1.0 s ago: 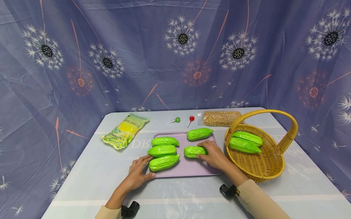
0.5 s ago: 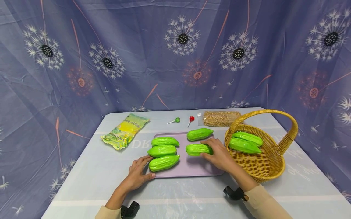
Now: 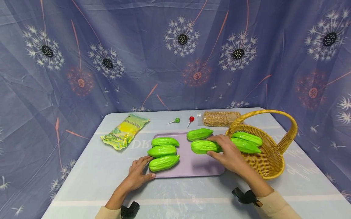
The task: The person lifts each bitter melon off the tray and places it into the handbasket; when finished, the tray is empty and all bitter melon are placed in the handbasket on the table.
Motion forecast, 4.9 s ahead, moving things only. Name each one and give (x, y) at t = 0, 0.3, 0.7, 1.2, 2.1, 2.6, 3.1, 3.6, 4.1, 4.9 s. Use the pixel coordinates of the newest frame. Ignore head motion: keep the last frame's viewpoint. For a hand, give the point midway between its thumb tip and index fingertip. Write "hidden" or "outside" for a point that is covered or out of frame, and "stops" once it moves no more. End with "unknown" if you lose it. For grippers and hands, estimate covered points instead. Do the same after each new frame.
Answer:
green bitter melon: (206, 147) (211, 146) (222, 147) (237, 147) (245, 150) (244, 152) (243, 155) stops
right hand: (208, 147) (214, 147) (226, 147) (242, 147) (250, 151) (249, 154) (247, 155) stops

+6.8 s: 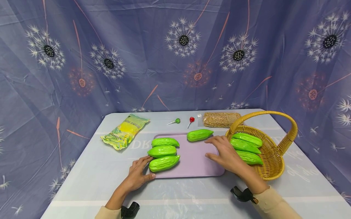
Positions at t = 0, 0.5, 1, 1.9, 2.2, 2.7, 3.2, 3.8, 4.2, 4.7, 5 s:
green bitter melon: (200, 135) (200, 135) (200, 135) (197, 135) (197, 135) (196, 135) (195, 137) (195, 138) stops
right hand: (206, 150) (199, 144) (196, 139) (197, 134) (197, 134) (196, 134) (196, 137) (197, 134) (197, 137) stops

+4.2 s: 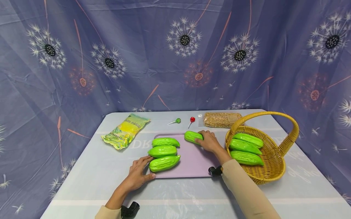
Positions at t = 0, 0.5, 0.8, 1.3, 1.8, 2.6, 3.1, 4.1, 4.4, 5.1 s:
green bitter melon: (195, 137) (195, 140) (195, 140) (194, 143) (194, 145) (194, 147) (194, 146) (199, 145) (204, 145) (225, 148)
right hand: (197, 137) (196, 140) (196, 138) (196, 142) (196, 145) (195, 146) (195, 146) (201, 145) (206, 145) (227, 149)

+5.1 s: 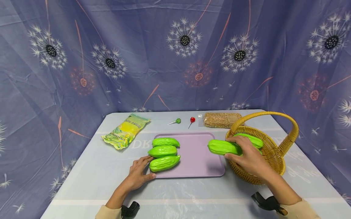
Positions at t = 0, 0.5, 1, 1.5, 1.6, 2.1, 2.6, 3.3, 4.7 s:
green bitter melon: (224, 148) (243, 154) (252, 160) (253, 165) (253, 165) (252, 166) (252, 168) stops
right hand: (227, 149) (246, 156) (255, 161) (255, 166) (255, 167) (254, 168) (253, 169) (254, 169) (235, 162)

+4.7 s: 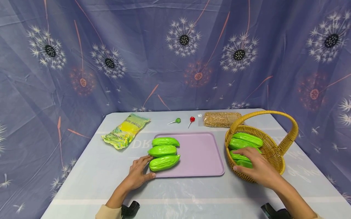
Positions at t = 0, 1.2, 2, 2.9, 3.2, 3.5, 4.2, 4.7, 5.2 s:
green bitter melon: (164, 162) (164, 162) (164, 162) (163, 163) (164, 163) (169, 163) (172, 165) (171, 165) (175, 163)
right hand: (234, 161) (190, 161) (172, 162) (166, 163) (167, 163) (173, 165) (175, 162) (174, 164) (179, 164)

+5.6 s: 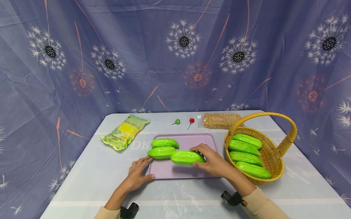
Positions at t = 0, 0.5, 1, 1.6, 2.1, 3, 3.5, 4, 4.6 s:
green bitter melon: (188, 158) (205, 154) (223, 154) (247, 155) (259, 156) (261, 152) (263, 152) (264, 153) (265, 155)
right hand: (192, 159) (210, 155) (229, 156) (253, 159) (264, 158) (268, 154) stops

